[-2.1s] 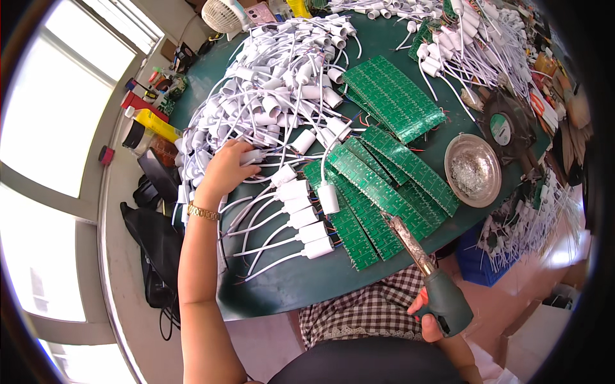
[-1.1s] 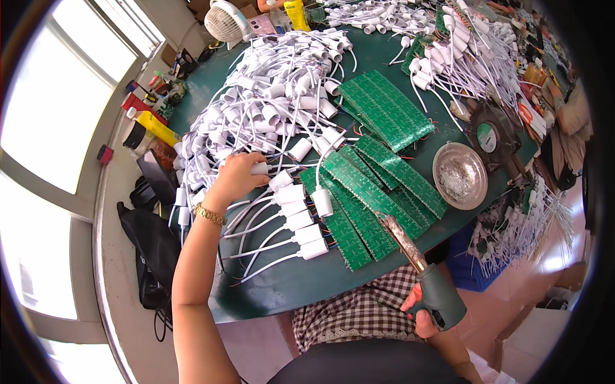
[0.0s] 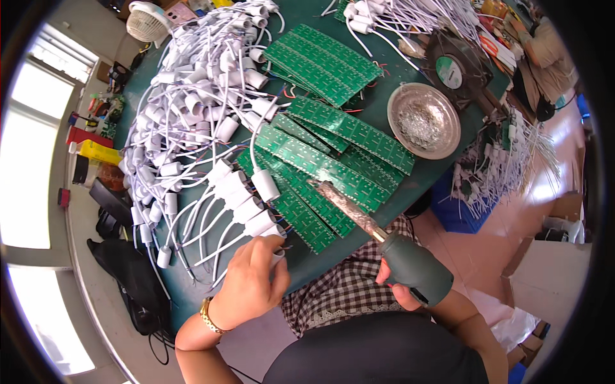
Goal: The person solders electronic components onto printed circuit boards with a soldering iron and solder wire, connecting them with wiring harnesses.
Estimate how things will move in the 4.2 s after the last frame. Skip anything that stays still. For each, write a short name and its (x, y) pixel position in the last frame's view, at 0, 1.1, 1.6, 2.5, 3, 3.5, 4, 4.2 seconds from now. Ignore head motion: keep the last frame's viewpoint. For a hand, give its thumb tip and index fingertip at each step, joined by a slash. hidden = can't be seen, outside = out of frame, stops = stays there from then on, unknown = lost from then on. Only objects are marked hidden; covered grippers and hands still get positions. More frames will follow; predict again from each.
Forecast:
dark green soldering gun: (401, 255) (395, 286) (406, 287) (401, 285) (408, 286) (401, 286) (418, 277) (412, 273)
white lamp socket with cable: (274, 245) (288, 253) stops
left hand: (277, 263)/(282, 246) (291, 246)/(292, 245) stops
right hand: (395, 292)/(390, 260) (390, 305)/(383, 295) (395, 305)/(390, 291) (393, 316)/(388, 291) (395, 317)/(392, 286) (394, 319)/(391, 295) (397, 312)/(395, 295) (394, 303)/(389, 284)

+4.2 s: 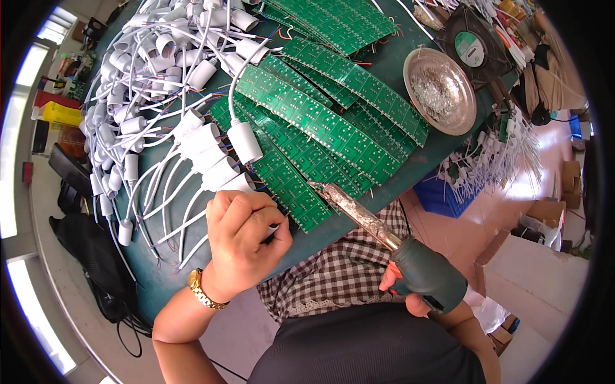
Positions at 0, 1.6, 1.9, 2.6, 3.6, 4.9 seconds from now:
dark green soldering gun: (415, 261) (421, 234) (413, 232) (418, 246) (408, 267) (417, 281)
white lamp socket with cable: (270, 230) (246, 202) stops
white lamp socket with cable: hidden (161, 131) (166, 129) (165, 245) (277, 238) (280, 244)
left hand: (274, 221)/(277, 220) (123, 145)/(117, 131) (173, 138)/(172, 114) (177, 235)/(157, 212) (280, 238)/(287, 232) (280, 238)/(286, 232)
right hand: (394, 296)/(387, 272) (404, 270)/(398, 243) (378, 267)/(390, 259) (406, 284)/(398, 248) (386, 296)/(382, 279) (396, 301)/(390, 289)

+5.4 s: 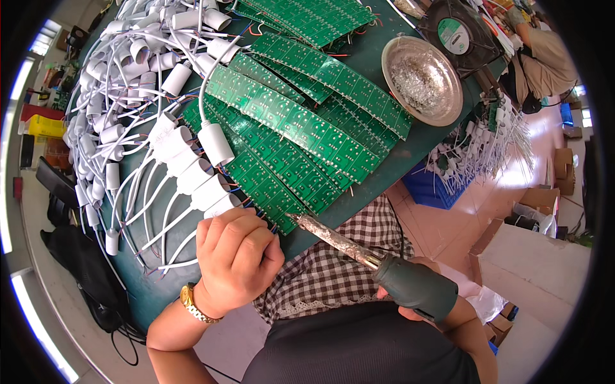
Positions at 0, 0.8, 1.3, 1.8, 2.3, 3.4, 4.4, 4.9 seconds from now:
dark green soldering gun: (400, 276) (413, 282) (422, 261) (425, 247) (429, 236) (504, 192) (481, 191) (478, 181)
white lamp socket with cable: (224, 206) (224, 206) (224, 206) (224, 206) (229, 255) hidden hidden hidden
green circuit board strip: (251, 173) (251, 173) (251, 173) (266, 173) (172, 206) hidden hidden hidden
green circuit board strip: (285, 164) (285, 164) (285, 164) (285, 164) (285, 164) (300, 171) (257, 178) (257, 178)
white lamp socket with cable: hidden hidden hidden hidden hidden hidden (182, 21) (55, 66)
left hand: (267, 238)/(269, 233) (267, 236)/(269, 235) (271, 233)/(273, 235) (193, 119)/(187, 93) (99, 215)/(80, 177) (327, 133)/(350, 55) (193, 26)/(199, 7) (74, 52)/(65, 45)
right hand: (384, 295)/(375, 286) (385, 286)/(385, 286) (390, 287)/(386, 276) (395, 281)/(393, 261) (403, 251)/(401, 250) (497, 223)/(476, 191) (473, 236)/(444, 197) (472, 221)/(443, 189)

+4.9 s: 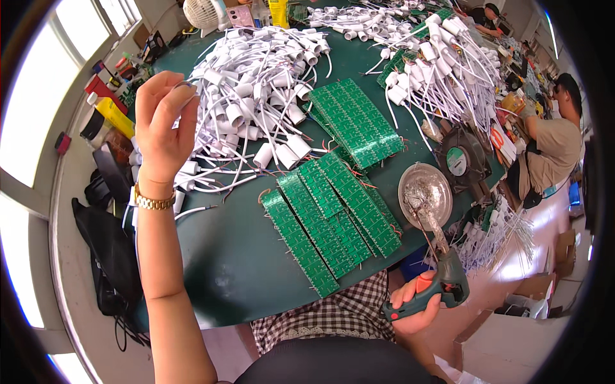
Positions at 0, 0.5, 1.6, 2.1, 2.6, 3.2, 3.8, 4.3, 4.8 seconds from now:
dark green soldering gun: (450, 269) (426, 257) (408, 237) (377, 231) (345, 241) (342, 241) (347, 241) (363, 222) (355, 230)
white lamp socket with cable: (181, 101) (260, 223) (250, 213) (247, 214) (248, 213) hidden hidden (249, 211) (248, 212)
left hand: (198, 99)/(198, 93) (272, 228)/(265, 199) (261, 212)/(258, 206) (256, 210)/(253, 207) (257, 207)/(254, 207) unknown
right hand: (441, 296)/(424, 274) (421, 291)/(399, 267) (408, 270)/(380, 254) (371, 268)/(354, 246) (337, 280)/(336, 263) (334, 283)/(338, 269) (334, 283)/(334, 267) (362, 264)/(349, 241) (356, 268)/(342, 246)

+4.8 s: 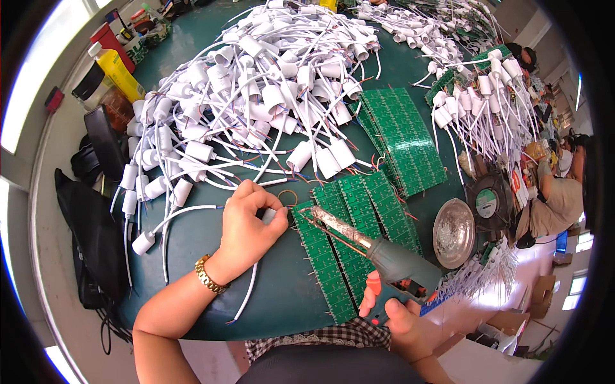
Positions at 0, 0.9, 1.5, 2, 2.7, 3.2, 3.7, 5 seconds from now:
dark green soldering gun: (392, 262) (374, 267) (375, 274) (367, 279) (407, 277) (422, 275) (395, 290) (401, 292)
white lamp socket with cable: (268, 215) (265, 227) (266, 225) (267, 225) (270, 222) (269, 215) (270, 208) (268, 189)
left hand: (280, 212)/(275, 212) (276, 226)/(272, 225) (279, 225)/(275, 226) (281, 226)/(277, 226) (282, 225)/(280, 223) (281, 221)/(278, 218) (261, 222)/(285, 199) (265, 263)/(281, 227)
right hand: (390, 305)/(371, 274) (373, 312)/(358, 280) (370, 317)/(362, 295) (356, 318)/(357, 301) (386, 314)/(382, 282) (409, 312)/(394, 283) (376, 323)/(364, 293) (375, 327)/(369, 292)

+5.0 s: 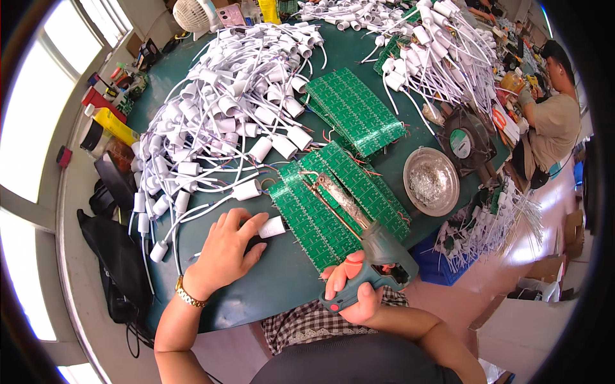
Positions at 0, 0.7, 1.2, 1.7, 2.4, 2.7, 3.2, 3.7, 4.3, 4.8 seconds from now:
dark green soldering gun: (381, 248) (386, 229) (388, 216) (364, 227) (344, 246) (352, 249) (374, 242) (372, 236) (350, 249) (375, 243)
white lamp socket with cable: (271, 228) (255, 208) (257, 212) (258, 216) (261, 215) stops
left hand: (256, 248)/(260, 213) (267, 219)/(267, 207) (259, 212)/(259, 202) (263, 211)/(264, 203) stops
right hand: (363, 288)/(350, 254) (376, 272)/(360, 240) (381, 259)/(362, 232) (352, 271)/(346, 241) (337, 288)/(336, 265) (342, 295)/(339, 274) (355, 284)/(353, 252) (354, 279)/(349, 246) (343, 289)/(343, 267) (355, 284)/(351, 260)

